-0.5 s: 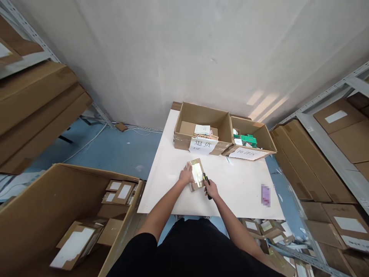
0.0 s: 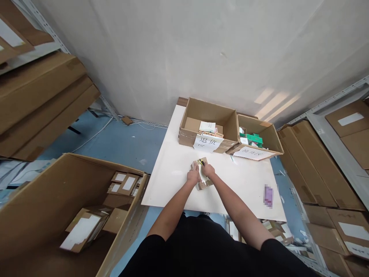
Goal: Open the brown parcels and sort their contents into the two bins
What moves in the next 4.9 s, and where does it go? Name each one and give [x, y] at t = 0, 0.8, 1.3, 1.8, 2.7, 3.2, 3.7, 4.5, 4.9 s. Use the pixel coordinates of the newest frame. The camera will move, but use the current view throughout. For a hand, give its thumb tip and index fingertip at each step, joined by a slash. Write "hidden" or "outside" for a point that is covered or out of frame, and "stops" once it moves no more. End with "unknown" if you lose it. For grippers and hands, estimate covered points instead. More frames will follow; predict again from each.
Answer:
small brown cardboard parcel: [203, 174] [206, 173] [209, 174] [211, 178] [215, 180] [210, 176] [206, 172] stops
black and yellow utility knife: [203, 165] [218, 194] [230, 201] [229, 193] [228, 198] [224, 176] [225, 179] [227, 184] [228, 186]
left hand: [201, 182]/[199, 165] [205, 181]/[201, 166] [205, 182]/[210, 172] [213, 187]/[211, 175] [211, 177]/[210, 170] [202, 183]/[201, 179] [199, 178]/[207, 169] [209, 179]/[209, 172] [209, 178]/[209, 171]
right hand: [202, 165]/[204, 166] [218, 195]/[218, 197] [228, 193]/[228, 197] [227, 184]/[227, 192] [224, 191]/[225, 197] [219, 170]/[221, 174] unknown

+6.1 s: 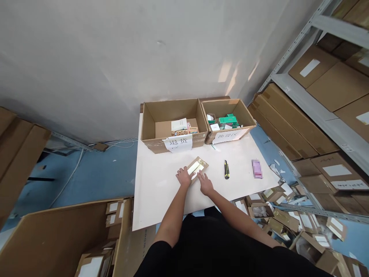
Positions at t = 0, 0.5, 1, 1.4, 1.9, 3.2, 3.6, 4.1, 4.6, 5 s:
small brown cardboard parcel: [195, 168] [196, 169] [193, 174] [193, 175] [197, 177] [194, 175] [195, 176] [192, 173] stops
left hand: [193, 171]/[186, 168] [193, 170]/[186, 165] [190, 175]/[188, 176] [185, 177]/[186, 182] [186, 179]/[188, 182] [196, 186]/[197, 188] [199, 196]/[197, 193] [194, 193]/[195, 193] stops
right hand: [203, 186]/[196, 172] [203, 183]/[197, 172] [196, 179]/[195, 173] [195, 181]/[197, 171] [204, 180]/[205, 170] [202, 176]/[198, 171] [199, 170]/[194, 159] [197, 168]/[194, 160] [194, 180]/[189, 169] [195, 175]/[192, 172]

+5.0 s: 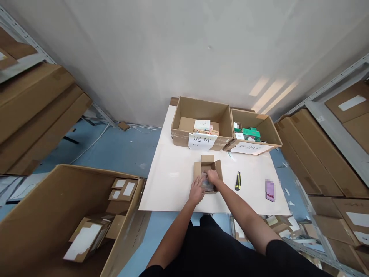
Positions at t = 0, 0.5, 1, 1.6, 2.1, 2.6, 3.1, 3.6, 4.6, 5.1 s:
small brown cardboard parcel: [208, 172] [192, 172] [178, 171] stops
pink illustrated packet: hidden [216, 176] [209, 176] [209, 176] [209, 174] [211, 175] [232, 161] [240, 154] [234, 145] [223, 145]
clear bubble wrap: [207, 181] [215, 174] [210, 175] [212, 172] [232, 177] [228, 179] stops
left hand: [203, 193]/[204, 194] [179, 185]/[182, 186] [169, 187]/[172, 184] [196, 185]/[202, 182] [205, 182]/[204, 178] [210, 180]/[209, 178] [236, 171]/[231, 163] [250, 164]/[247, 156] [260, 164]/[257, 154] [242, 155]/[236, 147]
right hand: [207, 176]/[204, 173] [218, 167]/[214, 163] [206, 193]/[202, 183] [218, 182]/[218, 174] [226, 190]/[232, 181] [214, 192]/[210, 181] [249, 169]/[245, 165] [263, 168]/[256, 158] [264, 169]/[257, 155] [250, 155]/[245, 146]

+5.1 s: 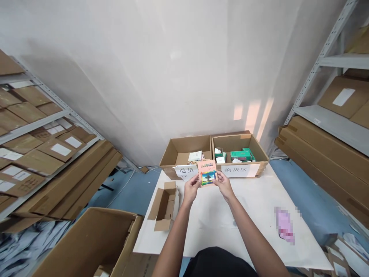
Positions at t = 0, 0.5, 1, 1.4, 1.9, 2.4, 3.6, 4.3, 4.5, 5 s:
small brown cardboard parcel: [165, 205] [165, 205] [165, 205] [165, 205] [165, 205] [165, 205] [174, 206] [192, 197] [207, 192] outside
pink illustrated packet: [208, 172] [203, 155] [206, 154] stops
clear bubble wrap: [225, 212] [225, 212] [225, 212] [225, 212] [225, 212] [226, 216] [176, 208] [193, 201] [208, 196] [352, 268]
left hand: [201, 180]/[201, 173] [190, 157]/[187, 153] [199, 205]/[199, 204] [212, 240]/[212, 233] [211, 245]/[213, 235] [214, 244]/[220, 230] [172, 232]/[173, 227] [186, 218]/[189, 219] [202, 218]/[204, 217] outside
right hand: [212, 178]/[212, 170] [207, 156]/[210, 150] [232, 206]/[231, 201] [249, 239]/[246, 230] [247, 243]/[243, 231] [226, 231]/[226, 229] [169, 218]/[170, 219] [197, 222]/[197, 213] [211, 220]/[210, 218] outside

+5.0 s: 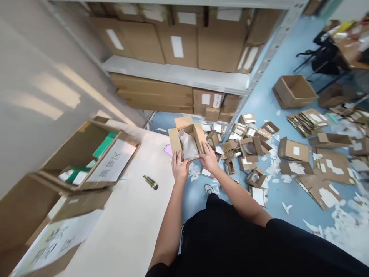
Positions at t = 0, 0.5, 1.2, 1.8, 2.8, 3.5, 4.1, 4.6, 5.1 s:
small brown cardboard parcel: [187, 140] [261, 128] hidden hidden hidden hidden hidden hidden hidden
clear bubble wrap: [188, 145] [260, 131] hidden hidden hidden hidden hidden hidden hidden
left hand: [189, 161]/[189, 159] [244, 142]/[251, 136] [206, 149]/[208, 141] [148, 215]/[142, 207] outside outside outside outside unknown
right hand: [199, 159]/[198, 157] [263, 148]/[267, 137] [219, 140]/[216, 133] [157, 199]/[147, 193] outside outside outside outside outside

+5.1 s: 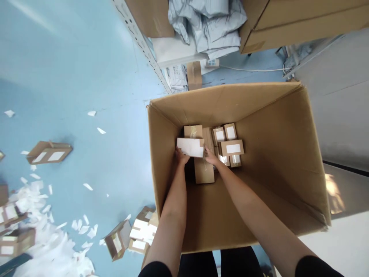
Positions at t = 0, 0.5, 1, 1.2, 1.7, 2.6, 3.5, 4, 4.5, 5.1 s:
brown parcel with large white label: [190, 147] [198, 150] [222, 155] [250, 157] [358, 245] outside outside outside outside outside
right hand: [202, 159]/[202, 146] [207, 161]/[207, 148] [239, 170]/[237, 162] [278, 186]/[273, 173] outside outside outside outside outside outside

